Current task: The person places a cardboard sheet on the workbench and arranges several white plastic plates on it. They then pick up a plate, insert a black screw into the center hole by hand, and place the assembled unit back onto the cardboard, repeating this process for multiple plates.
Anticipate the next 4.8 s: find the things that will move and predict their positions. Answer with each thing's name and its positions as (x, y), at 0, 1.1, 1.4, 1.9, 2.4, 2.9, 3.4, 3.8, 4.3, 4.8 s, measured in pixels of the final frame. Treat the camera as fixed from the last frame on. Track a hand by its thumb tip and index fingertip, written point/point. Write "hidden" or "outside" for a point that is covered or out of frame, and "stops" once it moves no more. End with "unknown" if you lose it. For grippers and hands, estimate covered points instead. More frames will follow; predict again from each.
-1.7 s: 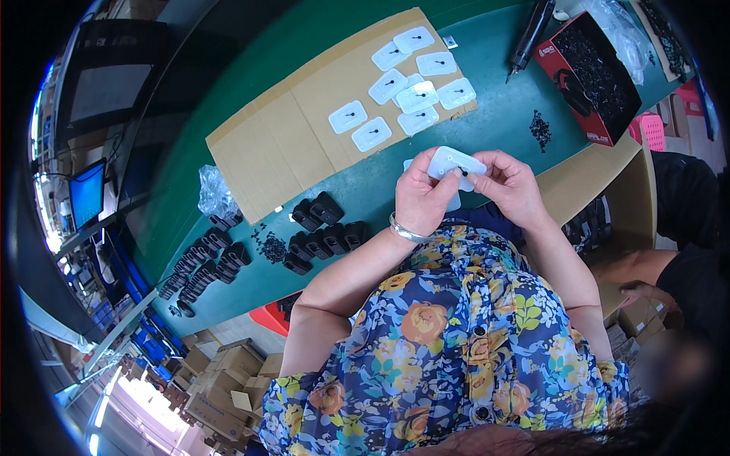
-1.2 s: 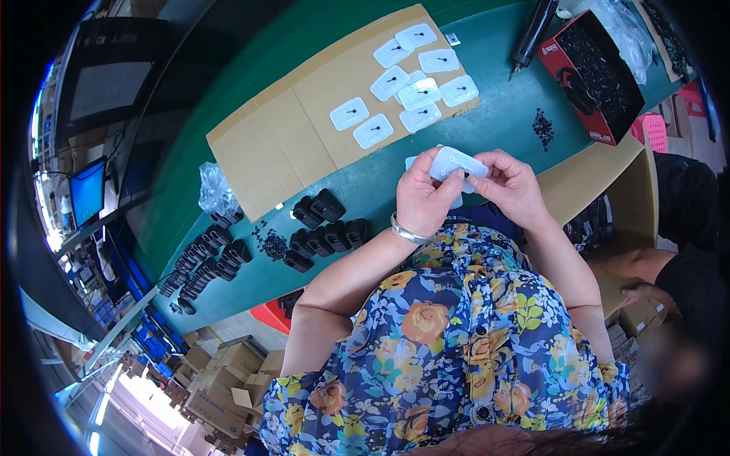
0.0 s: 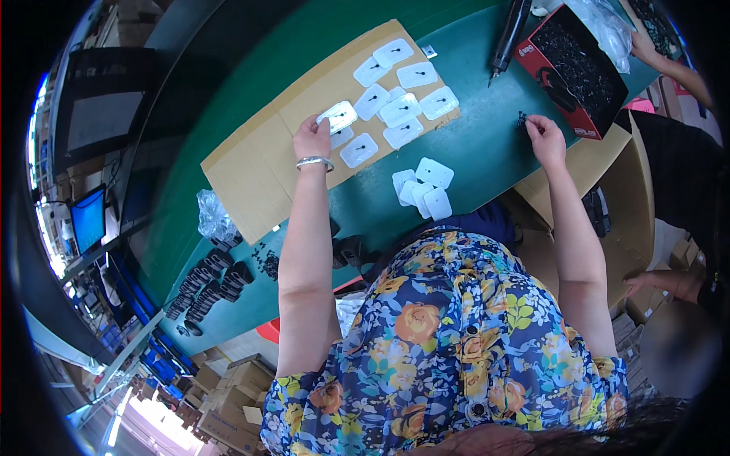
white plastic plate: (435, 173) (442, 167) (446, 158) (454, 166) (452, 170) (447, 157) (448, 166) (449, 168) (443, 167) (440, 169)
black screw: hidden (481, 146) (471, 151) (465, 160) (459, 157) (459, 162) (455, 165) (452, 166) (446, 170) (447, 169)
left hand: (334, 121)/(326, 118) (442, 168)/(442, 160) (435, 161)/(427, 140) (453, 178)/(448, 152) (451, 168)/(459, 164) (445, 167)/(438, 152) (454, 178)/(445, 152) (458, 179)/(447, 154) (449, 173)/(442, 157) (445, 171)/(438, 153)
right hand: (531, 123)/(532, 118) (489, 141)/(489, 143) (481, 154)/(483, 154) (477, 159)/(474, 157) (474, 158)/(473, 157) (473, 164)/(474, 162) (469, 164)/(472, 160) (469, 164)/(478, 162) (462, 169)/(475, 172) (469, 172)/(467, 157)

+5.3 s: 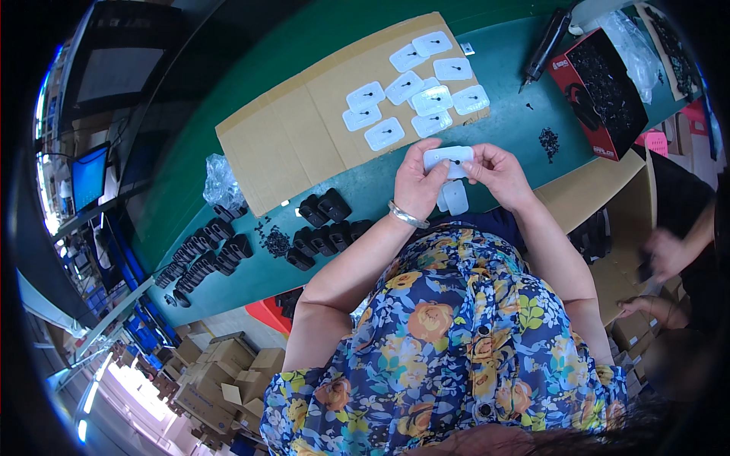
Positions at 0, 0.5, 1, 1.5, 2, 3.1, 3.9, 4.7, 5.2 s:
white plastic plate: (448, 161) (394, 121) stops
white plastic plate: (456, 197) (456, 197) (456, 197) (461, 181) (457, 165) (476, 175) (474, 183) stops
black screw: (455, 162) (396, 120) stops
black screw: (529, 106) (529, 106) (527, 103) (498, 142) (481, 174) (486, 171) (483, 183) stops
left hand: (452, 164)/(448, 149) (404, 141)/(392, 113) (447, 192)/(443, 165) (462, 186)/(467, 174) (459, 167)/(454, 148) (482, 189)/(477, 149) (479, 194)/(483, 162) (478, 187)/(480, 171) (475, 186)/(476, 168)
right hand: (471, 164)/(470, 160) (485, 133)/(484, 129) (533, 108)/(538, 107) (512, 145)/(505, 138) (494, 174)/(491, 166) (497, 183)/(495, 176) (505, 195)/(494, 191) (504, 189)/(501, 171) (492, 190)/(490, 173)

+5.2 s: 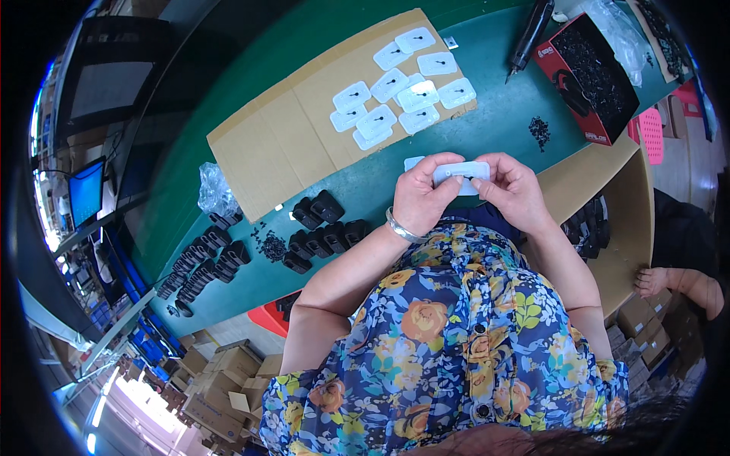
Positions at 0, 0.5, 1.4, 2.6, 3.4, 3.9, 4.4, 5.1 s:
white plastic plate: (461, 177) (445, 152) (374, 109) stops
white plastic plate: (444, 189) (444, 189) (441, 179) (454, 160) (462, 166) (460, 163) (455, 164) (438, 161)
black screw: (469, 178) (447, 151) (376, 107) stops
black screw: hidden hidden hidden (465, 157) (469, 163) (463, 165) (462, 165) (442, 161)
left hand: (465, 181)/(466, 162) (445, 173)/(440, 135) (446, 191)/(436, 162) (444, 151)/(445, 150) (459, 169)/(460, 153) (465, 172)/(464, 154) (459, 168)/(458, 153) (446, 175)/(437, 145)
right hand: (483, 184)/(481, 167) (460, 150)/(453, 136) (547, 115)/(548, 114) (475, 160)/(478, 157) (482, 166)/(491, 165) (479, 168)/(487, 169) (486, 163)/(489, 145) (460, 158)/(453, 149)

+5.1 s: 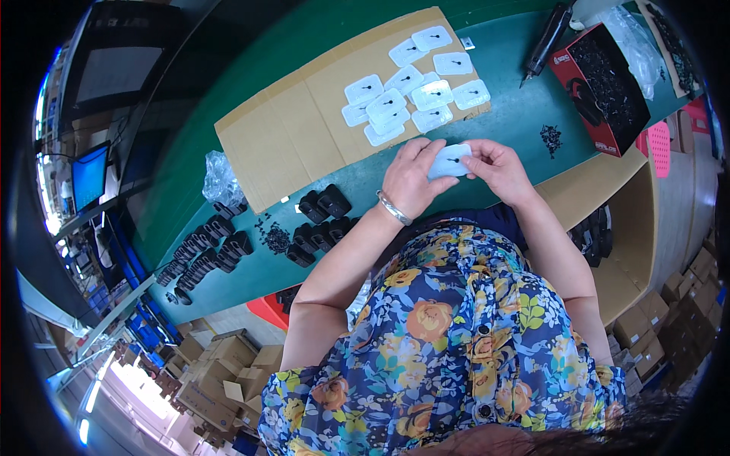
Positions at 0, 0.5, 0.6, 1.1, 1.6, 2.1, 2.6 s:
white plastic plate: (449, 161) (357, 113) (356, 118) stops
white plastic plate: (440, 153) (440, 153) (440, 153) (452, 164) (470, 128) (492, 176) (490, 169)
black screw: (454, 161) (357, 113) stops
black screw: hidden hidden hidden hidden (529, 134) (494, 145) (491, 159)
left hand: (455, 175)/(448, 144) (370, 128)/(349, 108) (367, 131)/(348, 112) (451, 177)/(452, 152) (462, 146)/(459, 136) (459, 175)/(463, 153) (485, 171)/(484, 141)
right hand: (470, 159)/(463, 149) (555, 129)/(555, 126) (559, 129)/(560, 124) (556, 127)/(558, 126) (544, 135)/(537, 132) (510, 151)/(501, 145) (505, 163)/(503, 153)

